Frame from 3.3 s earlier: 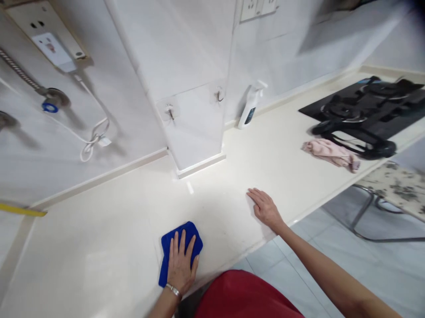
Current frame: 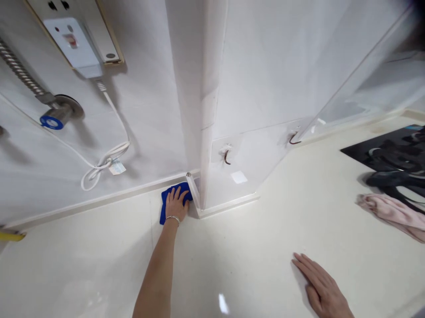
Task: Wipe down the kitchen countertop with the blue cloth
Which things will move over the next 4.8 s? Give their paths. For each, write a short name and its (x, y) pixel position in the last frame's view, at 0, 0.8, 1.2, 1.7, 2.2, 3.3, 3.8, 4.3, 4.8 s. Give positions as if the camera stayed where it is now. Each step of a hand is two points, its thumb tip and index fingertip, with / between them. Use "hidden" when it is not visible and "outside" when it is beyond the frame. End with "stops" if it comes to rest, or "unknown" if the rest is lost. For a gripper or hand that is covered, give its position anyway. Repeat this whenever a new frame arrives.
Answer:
blue cleaning cloth: (175, 200) (175, 203) (178, 228) (175, 232) (194, 213) (186, 190) (191, 210) (194, 229) (199, 223)
left hand: (187, 200)/(187, 191) (186, 206)/(187, 197) (193, 232)/(194, 218) (180, 225)/(176, 217) (196, 210)/(193, 197) (187, 200)/(189, 184) (191, 225)/(194, 205) (207, 227)/(197, 210) (209, 220)/(197, 209)
right hand: (308, 286)/(296, 263) (307, 282)/(295, 261) (305, 279)/(292, 259) (302, 277)/(290, 258) (303, 278)/(292, 259) (305, 282)/(294, 260) (302, 278)/(290, 257) (305, 278)/(290, 256) (306, 280)/(288, 256)

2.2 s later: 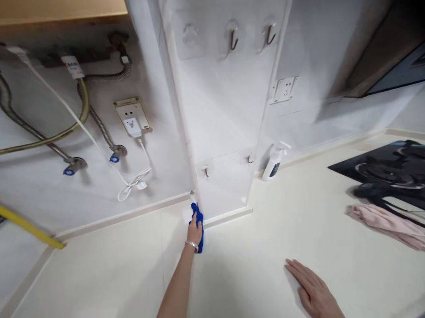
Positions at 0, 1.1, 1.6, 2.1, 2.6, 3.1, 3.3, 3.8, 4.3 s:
blue cleaning cloth: (198, 224) (192, 206) (196, 222) (198, 238) (202, 233) (240, 221) (263, 213) (307, 238) (305, 243)
left hand: (199, 222)/(197, 211) (193, 214)/(194, 201) (195, 235)/(198, 218) (209, 236)/(200, 222) (211, 230)/(201, 221) (248, 216)/(236, 208) (273, 214)/(264, 204) (289, 218)/(299, 223) (295, 234)/(279, 227)
right hand: (303, 289)/(288, 267) (304, 292)/(288, 267) (301, 288)/(285, 265) (303, 287)/(284, 263) (304, 290)/(283, 264) (302, 291)/(282, 263) (302, 288)/(286, 264) (335, 239)/(313, 239) (316, 230)/(296, 229)

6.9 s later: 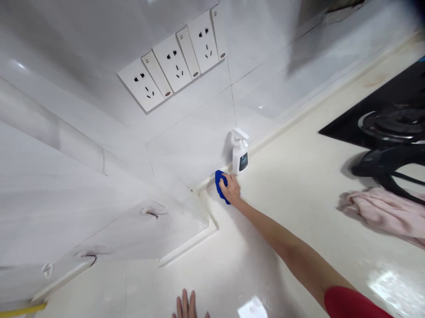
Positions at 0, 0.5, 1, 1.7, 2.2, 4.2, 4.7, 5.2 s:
blue cleaning cloth: (222, 186) (212, 190) (210, 202) (227, 228) (226, 202) outside (353, 281) (283, 220)
right hand: (222, 180)/(221, 175) (208, 185)/(208, 180) (200, 199)/(196, 195) (222, 231)/(213, 226) (218, 211)/(213, 200) outside (330, 278)/(324, 252) (266, 223)/(267, 206)

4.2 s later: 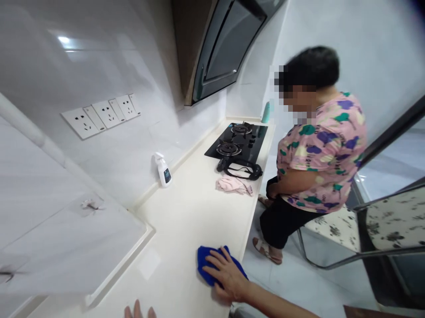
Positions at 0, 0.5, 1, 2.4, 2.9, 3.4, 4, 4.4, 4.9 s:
blue cleaning cloth: (216, 267) (228, 224) (197, 208) (190, 270) (193, 277) (192, 276) (189, 286) (188, 278) (188, 282)
right hand: (219, 289)/(202, 271) (221, 229)/(216, 216) (189, 215)/(188, 204) (182, 298)/(171, 273) (193, 293)/(188, 270) (188, 291)/(186, 282) (201, 246)/(197, 236) (194, 281)/(188, 263) (202, 277)/(193, 262)

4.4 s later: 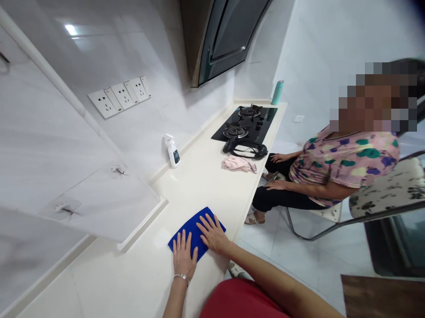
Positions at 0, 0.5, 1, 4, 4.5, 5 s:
blue cleaning cloth: (196, 235) (196, 237) (204, 234) (174, 193) (176, 194) (167, 191)
left hand: (193, 247)/(190, 232) (194, 258)/(193, 241) (157, 246)/(148, 244) unknown
right hand: (201, 237)/(196, 224) (207, 234)/(199, 223) (195, 238)/(195, 217) (167, 197)/(164, 202) (166, 197)/(161, 193) (156, 192)/(152, 189)

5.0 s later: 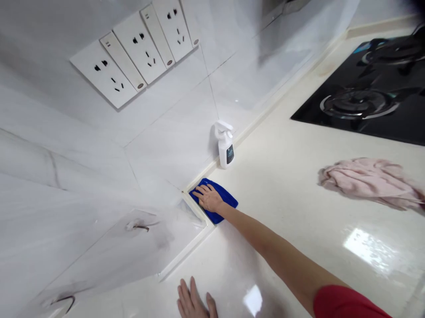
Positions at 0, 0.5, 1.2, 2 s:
blue cleaning cloth: (213, 200) (238, 201) (264, 315) (306, 278)
left hand: (203, 297)/(191, 281) (204, 296)/(192, 279) (201, 290)/(190, 274) outside
right hand: (199, 200)/(193, 194) (224, 202)/(218, 192) outside/(226, 294) (278, 267)/(272, 244)

